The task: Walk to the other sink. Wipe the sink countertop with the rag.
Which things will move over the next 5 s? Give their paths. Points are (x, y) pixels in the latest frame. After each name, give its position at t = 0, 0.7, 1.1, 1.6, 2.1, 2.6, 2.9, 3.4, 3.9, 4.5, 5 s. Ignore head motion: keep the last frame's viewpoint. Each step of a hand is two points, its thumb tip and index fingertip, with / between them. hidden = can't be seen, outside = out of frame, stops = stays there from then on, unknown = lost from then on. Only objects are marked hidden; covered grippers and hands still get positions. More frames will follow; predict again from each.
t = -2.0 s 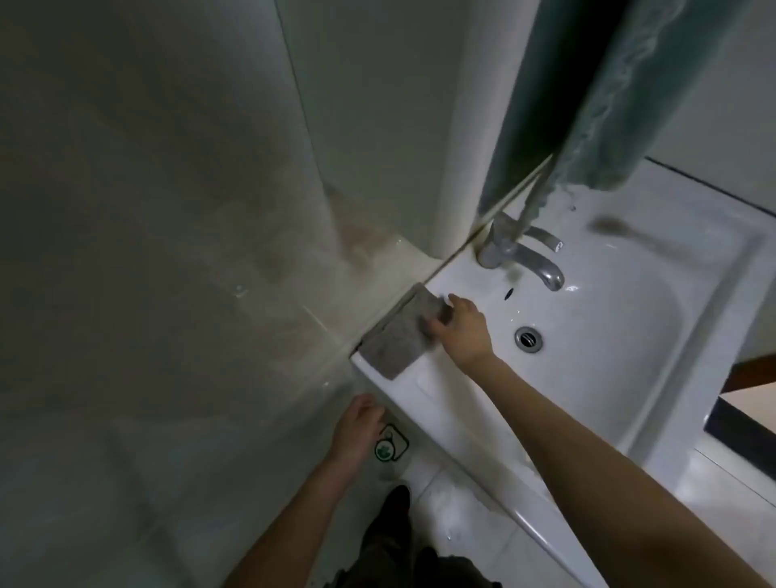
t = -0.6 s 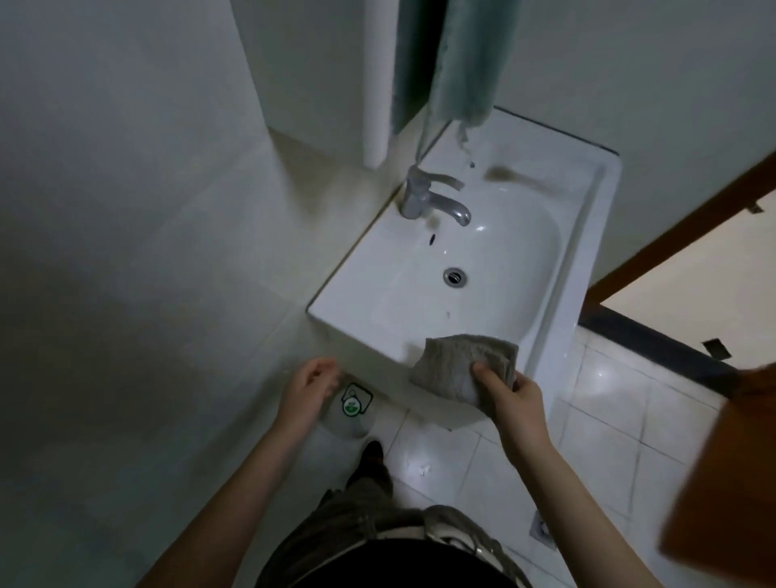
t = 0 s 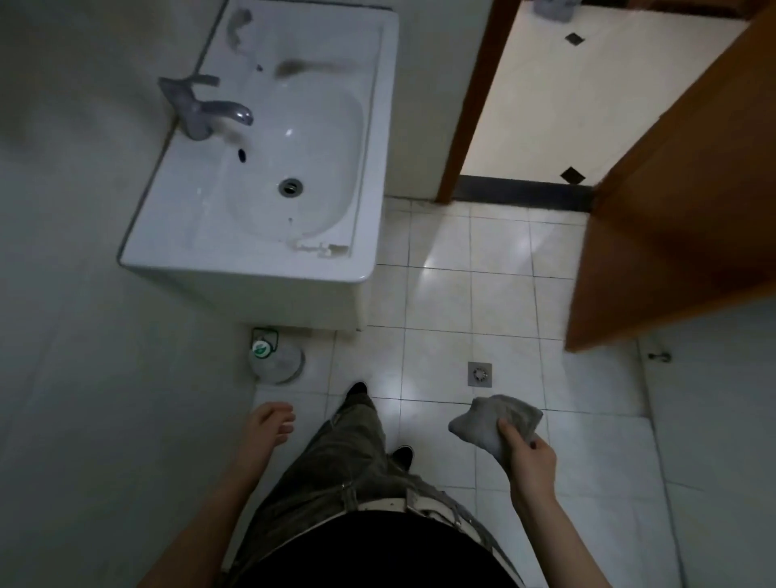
gray rag: (495, 424) (579, 266) (621, 175) (541, 100) (449, 48) outside outside (327, 32) (290, 66) (285, 73) (299, 68)
left hand: (285, 413)/(294, 414) (430, 281)/(437, 281) (484, 199)/(489, 200) (484, 217)/(487, 215) (413, 150)/(415, 148) (342, 78)/(340, 81) (339, 86)/(329, 102) (346, 84)/(336, 106) stops
right hand: (499, 424)/(498, 430) (585, 262)/(588, 263) (627, 170)/(625, 175) (541, 95)/(544, 101) (451, 44)/(450, 48) outside outside (336, 31)/(315, 27) (284, 65)/(265, 59) (281, 67)/(262, 71) (298, 64)/(279, 66)

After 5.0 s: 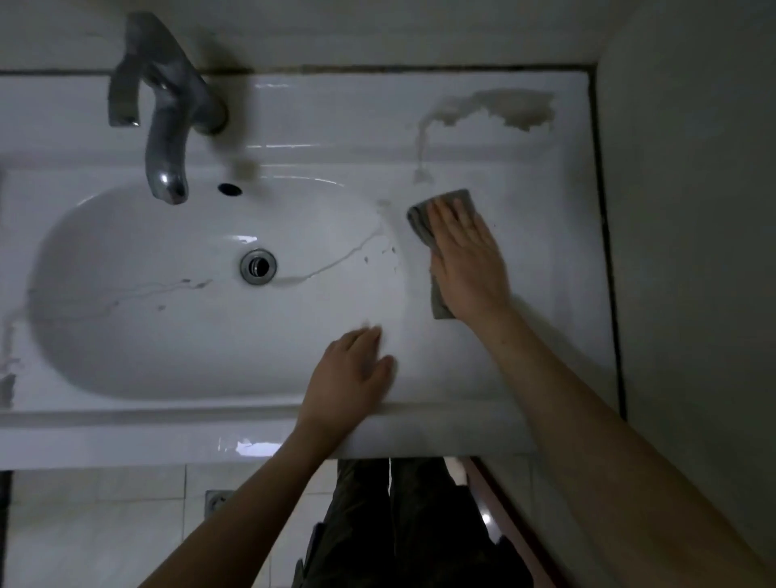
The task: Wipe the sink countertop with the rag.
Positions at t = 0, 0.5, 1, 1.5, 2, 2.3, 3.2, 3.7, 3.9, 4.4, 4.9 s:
gray rag: (445, 251) (511, 327) (505, 209) (393, 220) (444, 331) (534, 245) (370, 104) (263, 120) (272, 122) (523, 142) (486, 136)
left hand: (389, 357)/(376, 329) (388, 357)/(375, 330) (388, 357)/(376, 328) (389, 358)/(378, 328) (392, 356)/(377, 327) (395, 360)/(380, 335) (394, 369)/(385, 350) (395, 377)/(389, 350) (397, 376)/(388, 343) (394, 368)/(384, 342) (396, 365)/(385, 334)
right hand: (438, 250)/(439, 212) (512, 325)/(515, 282) (506, 202)/(516, 165) (392, 218)/(383, 181) (453, 323)/(435, 299) (558, 210)/(553, 197) (350, 107)/(365, 76) (243, 138)/(245, 101) (259, 142)/(256, 104) (523, 120)/(533, 88) (484, 122)/(486, 101)

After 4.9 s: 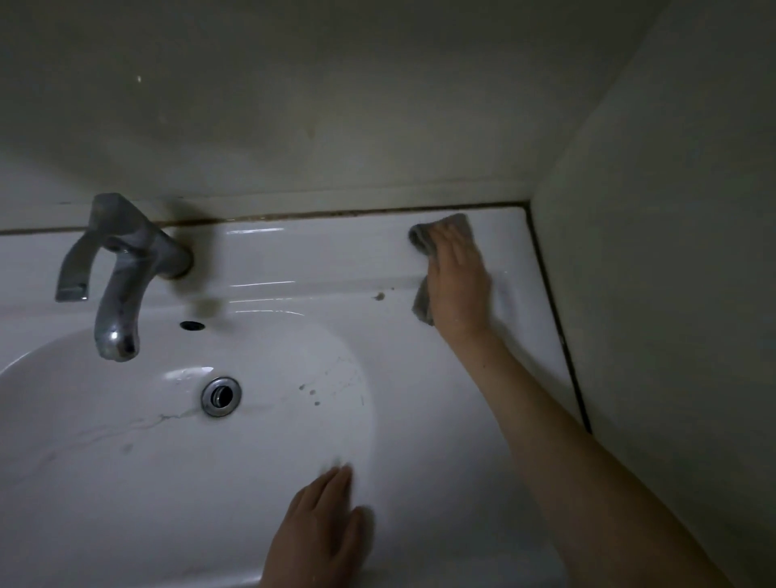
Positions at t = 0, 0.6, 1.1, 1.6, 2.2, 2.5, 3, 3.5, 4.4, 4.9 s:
gray rag: (441, 265) (463, 308) (411, 309) (353, 318) (425, 287) (415, 276) (352, 278) (229, 285) (498, 300) (552, 492)
right hand: (437, 256)/(437, 236) (462, 304)/(483, 279) (400, 310)/(429, 296) (348, 329)/(353, 302) (446, 264)/(443, 238) (401, 309)/(414, 231) (334, 295)/(343, 228) (210, 304)/(222, 243) (508, 304)/(517, 265) (543, 497)/(559, 442)

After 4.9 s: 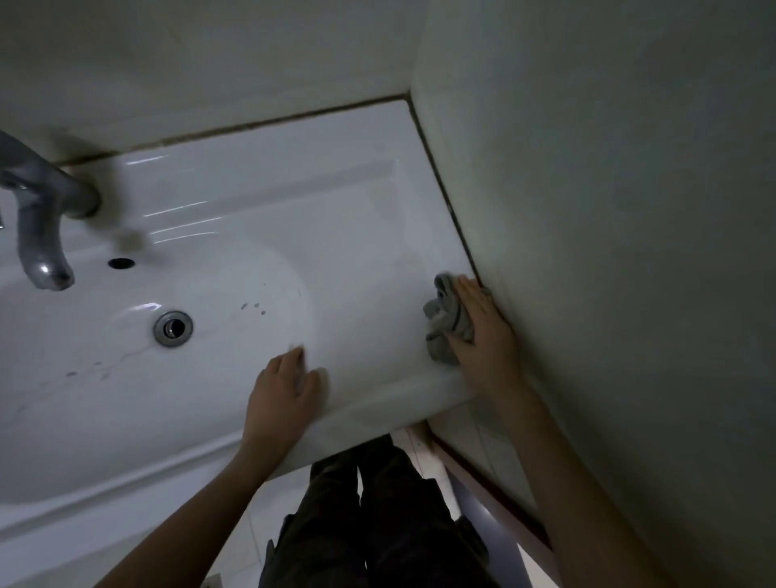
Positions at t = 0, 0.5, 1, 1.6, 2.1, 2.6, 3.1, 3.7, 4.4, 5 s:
gray rag: (450, 316) (445, 368) (397, 386) (409, 280) (350, 369) (373, 273) (367, 201) (376, 353) (344, 371) (348, 377)
left hand: (313, 373)/(299, 350) (311, 374)/(299, 352) (311, 373)/(299, 349) (310, 374)/(300, 354) (309, 371)/(297, 349) (309, 373)/(298, 350) (310, 375)/(300, 352) (293, 369)/(296, 352) (294, 380)/(296, 367) (127, 506)/(120, 485)
right hand: (445, 322)/(451, 280) (420, 389)/(433, 346) (386, 382)/(393, 373) (398, 271)/(402, 272) (350, 382)/(343, 359) (367, 289)/(373, 261) (359, 215)/(377, 205) (370, 366)/(370, 334) (336, 387)/(340, 358) (336, 397)/(339, 363)

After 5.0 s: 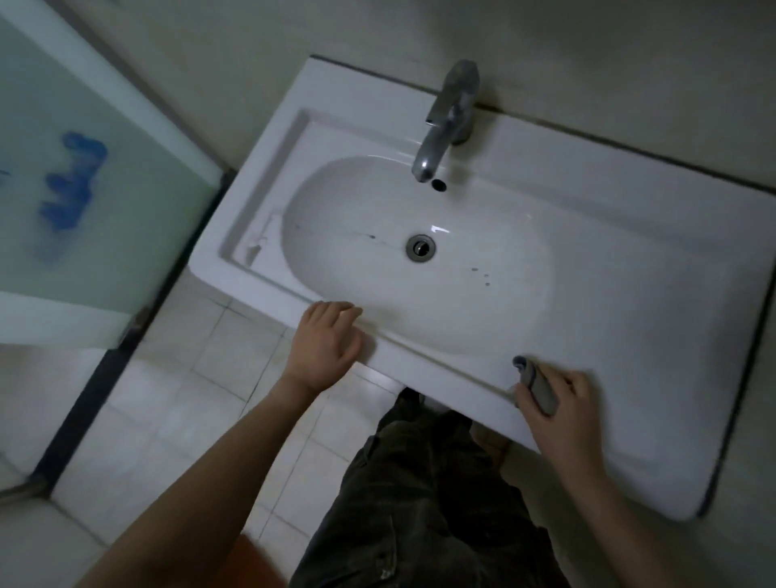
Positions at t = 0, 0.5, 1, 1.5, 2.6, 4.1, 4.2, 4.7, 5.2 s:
gray rag: (537, 386) (408, 332) (440, 339) (323, 288) (297, 264) (268, 219) (288, 180) (273, 209) (280, 178)
left hand: (356, 334)/(354, 318) (317, 312)/(316, 309) (282, 292)/(284, 292) (282, 297)/(282, 289) (246, 295)/(262, 271) (251, 298)/(269, 275) (252, 299)/(269, 275) (239, 286)/(256, 262) (225, 211)/(228, 186)
right hand: (517, 391)/(537, 370) (401, 329)/(415, 334) (427, 339)/(446, 348) (312, 291)/(328, 294) (284, 265)/(303, 275) (260, 225)/(268, 213) (281, 189)/(290, 180) (260, 217)/(273, 206) (275, 189)/(286, 187)

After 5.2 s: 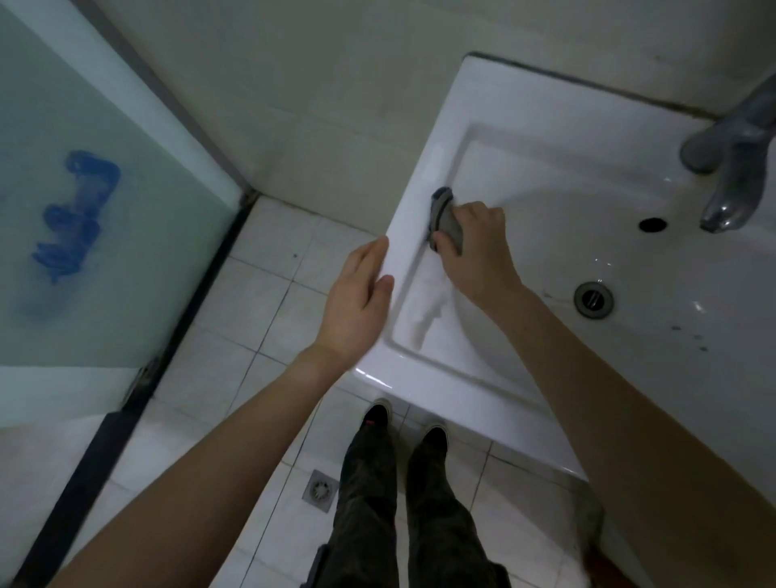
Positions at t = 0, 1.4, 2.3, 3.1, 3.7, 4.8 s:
gray rag: (446, 222) (585, 78) (647, 110) (421, 341) (660, 425) (728, 309)
left hand: (380, 273)/(378, 237) (386, 278)/(390, 239) (387, 284)/(390, 249) (383, 276)/(384, 238) (382, 276)/(386, 239) (414, 289)/(405, 241)
right hand: (441, 239)/(450, 234) (591, 87)/(584, 101) (624, 128)/(644, 129) (416, 361)/(415, 334) (658, 430)/(657, 428) (730, 313)/(725, 318)

